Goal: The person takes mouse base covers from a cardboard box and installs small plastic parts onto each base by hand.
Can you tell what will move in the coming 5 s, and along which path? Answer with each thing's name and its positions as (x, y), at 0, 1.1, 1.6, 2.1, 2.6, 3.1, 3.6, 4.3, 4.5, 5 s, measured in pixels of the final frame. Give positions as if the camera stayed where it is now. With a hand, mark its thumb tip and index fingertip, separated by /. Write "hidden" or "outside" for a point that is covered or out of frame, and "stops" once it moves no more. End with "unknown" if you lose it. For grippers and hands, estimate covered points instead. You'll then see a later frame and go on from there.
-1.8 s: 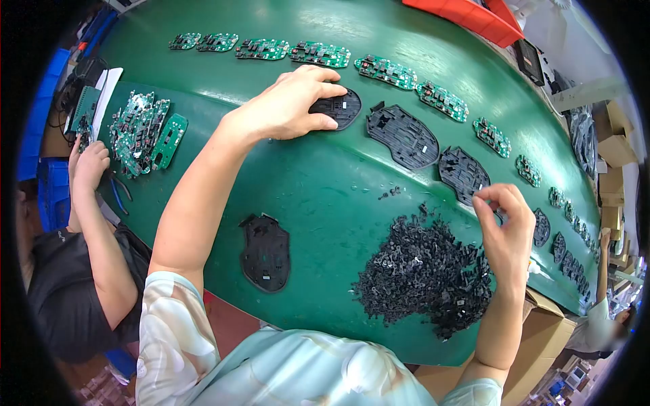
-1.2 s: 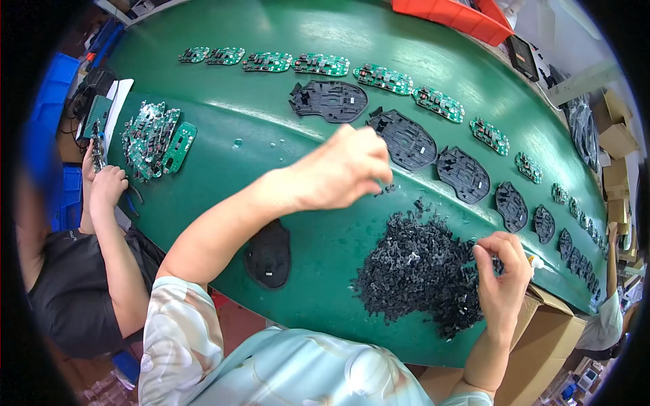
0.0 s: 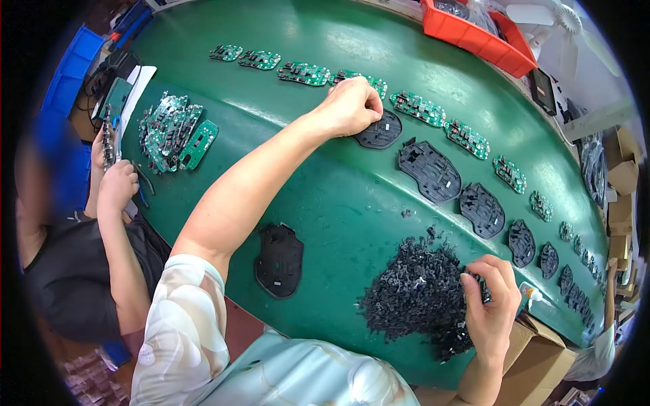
black mouse base cover: (278, 260) (278, 260) (278, 260) (278, 260) (278, 260) (278, 260) (278, 260) (307, 241) (317, 227) (316, 226)
left hand: (374, 118)/(372, 114) (376, 117)/(379, 117) (384, 121)/(380, 115) (399, 131)/(388, 117) (403, 130)/(393, 117) (392, 135)/(392, 138) (373, 148)/(394, 125) (314, 265)/(325, 217) (323, 248)/(335, 200) (314, 240)/(329, 192)
right hand: (467, 278)/(476, 270) (459, 273)/(468, 263) (403, 129)/(410, 123) (401, 132)/(405, 130) (408, 135)/(410, 133) (420, 132)/(416, 130) (496, 172)/(495, 164) (463, 276)/(469, 262) (468, 276)/(471, 265) (478, 276)/(478, 260)

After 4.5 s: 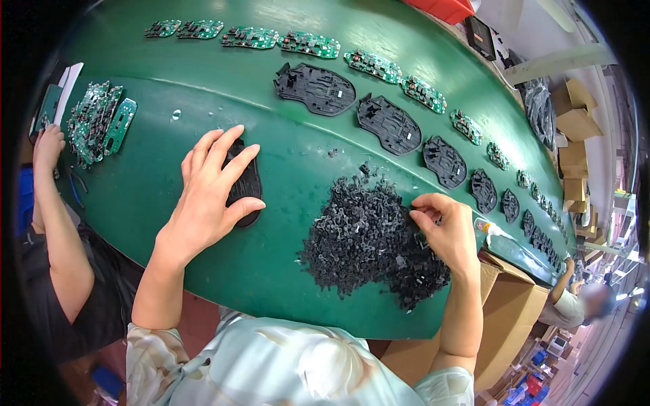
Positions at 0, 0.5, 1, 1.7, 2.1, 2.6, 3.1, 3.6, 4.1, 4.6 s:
black mouse base cover: (241, 184) (238, 181) (228, 177) (205, 169) (208, 165) (221, 138) (258, 65) (270, 66) (274, 49) (274, 49)
left hand: (249, 205)/(254, 148) (239, 198)/(246, 141) (239, 199)/(241, 141) (230, 174)/(229, 130) (233, 173)/(229, 130) (226, 127)/(218, 106) (252, 57)/(239, 47) (260, 57)/(251, 43) (327, 158)/(339, 150) (327, 160)/(327, 152)
right hand: (416, 215)/(417, 203) (426, 212)/(423, 196) (414, 179)/(409, 167) (343, 83)/(345, 77) (346, 86)/(351, 81) (384, 95)/(383, 87) (437, 175)/(444, 168) (423, 190)/(429, 180) (424, 205)/(430, 196) (400, 193)/(406, 181)

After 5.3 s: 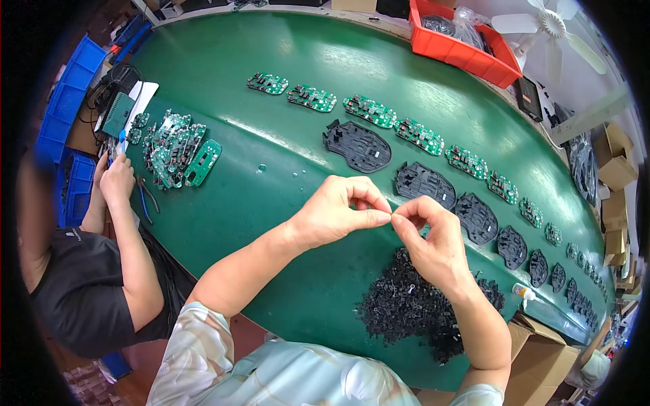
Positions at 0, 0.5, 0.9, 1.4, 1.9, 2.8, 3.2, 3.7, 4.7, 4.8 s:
black mouse base cover: (357, 146) (357, 146) (357, 146) (357, 146) (357, 146) (388, 165) stops
left hand: (383, 222)/(385, 215) (376, 143)/(373, 139) (373, 138)/(376, 139) (376, 143)/(379, 140) (382, 145)/(379, 139) (375, 152)/(394, 152) (378, 156)/(396, 153) (424, 235)/(431, 233) (416, 241)/(418, 239) (417, 239)/(419, 240)
right hand: (396, 220)/(399, 220) (420, 187)/(424, 182) (413, 180)/(416, 177) (417, 168)/(418, 163) (442, 182)/(442, 178) (466, 239)/(469, 235) (451, 240)/(452, 235) (479, 266)/(482, 263) (433, 244)/(435, 235) (429, 244)/(431, 230)

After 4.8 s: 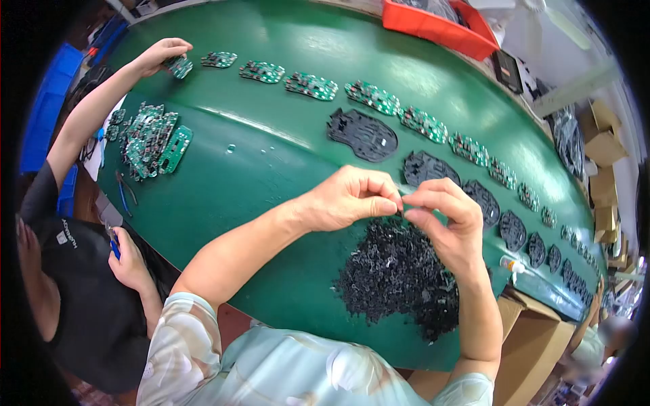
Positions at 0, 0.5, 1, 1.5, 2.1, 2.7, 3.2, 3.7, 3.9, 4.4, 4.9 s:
black mouse base cover: (362, 134) (362, 134) (364, 136) (373, 142) (377, 141) (425, 167) stops
left hand: (394, 211)/(397, 212) (370, 189)/(377, 191) (345, 147)/(353, 127) (346, 153)/(357, 133) (352, 153)/(364, 133) (432, 393)/(462, 385) (422, 372)/(439, 374) (426, 373)/(437, 375) (428, 373)/(438, 375) (431, 376)/(443, 375) (437, 386)/(452, 380)
right hand: (407, 215)/(408, 199) (377, 195)/(381, 179) (379, 129)/(375, 121) (386, 127)/(385, 124) (405, 125)/(400, 122) (512, 360)/(513, 361) (437, 362)/(454, 357) (419, 373)/(439, 349) (407, 383)/(421, 359) (405, 375)/(407, 364) (422, 366)/(428, 356)

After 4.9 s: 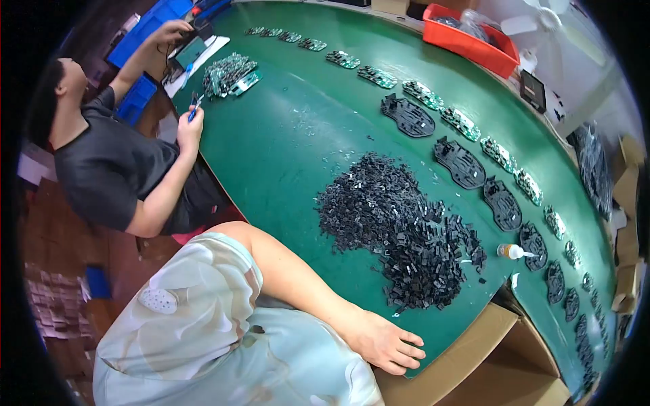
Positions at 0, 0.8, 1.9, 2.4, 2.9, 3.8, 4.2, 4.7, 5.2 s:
black mouse base cover: hidden (327, 148) (283, 73) (349, 78) (361, 87) (360, 77) stops
black mouse base cover: hidden (390, 211) (303, 135) stops
black mouse base cover: hidden (368, 203) (320, 130) stops
black mouse base cover: hidden (356, 204) (275, 140) stops
left hand: (382, 367)/(403, 368) (276, 131)/(309, 89) (295, 97)/(306, 70) (350, 75)/(361, 71) (367, 82)/(371, 80) (381, 86)/(381, 85) (385, 91)/(385, 89) (384, 97)/(386, 100) (389, 97)/(390, 95)
right hand: (386, 382)/(397, 373) (360, 190)/(396, 140) (301, 97)/(312, 88) (397, 119)/(403, 115) (366, 138)/(369, 132) (391, 89)/(401, 86) (403, 90)/(413, 87) (405, 100)/(414, 95) (408, 101)/(415, 96)

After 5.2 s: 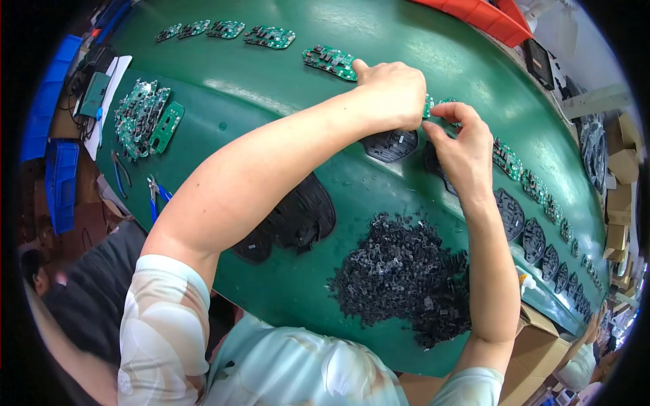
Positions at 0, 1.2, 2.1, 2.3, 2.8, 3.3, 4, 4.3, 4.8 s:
black mouse base cover: (290, 218) (290, 218) (290, 218) (290, 218) (290, 218) (290, 218) (283, 207) (278, 210) (327, 108)
left hand: (397, 115)/(395, 109) (418, 117)/(410, 114) (403, 134)/(405, 135) (392, 128)/(415, 125) (402, 191)/(414, 187) (368, 180)/(377, 165) (267, 211)/(270, 169) (263, 209)/(265, 182) (319, 88)/(314, 80)
right hand: (428, 124)/(436, 113) (425, 127)/(425, 123) (437, 134)/(432, 126) (488, 182)/(489, 173) (470, 255)/(474, 249) (481, 210)/(481, 208) (424, 136)/(435, 131) (428, 136)/(439, 131) (439, 142)/(437, 137)

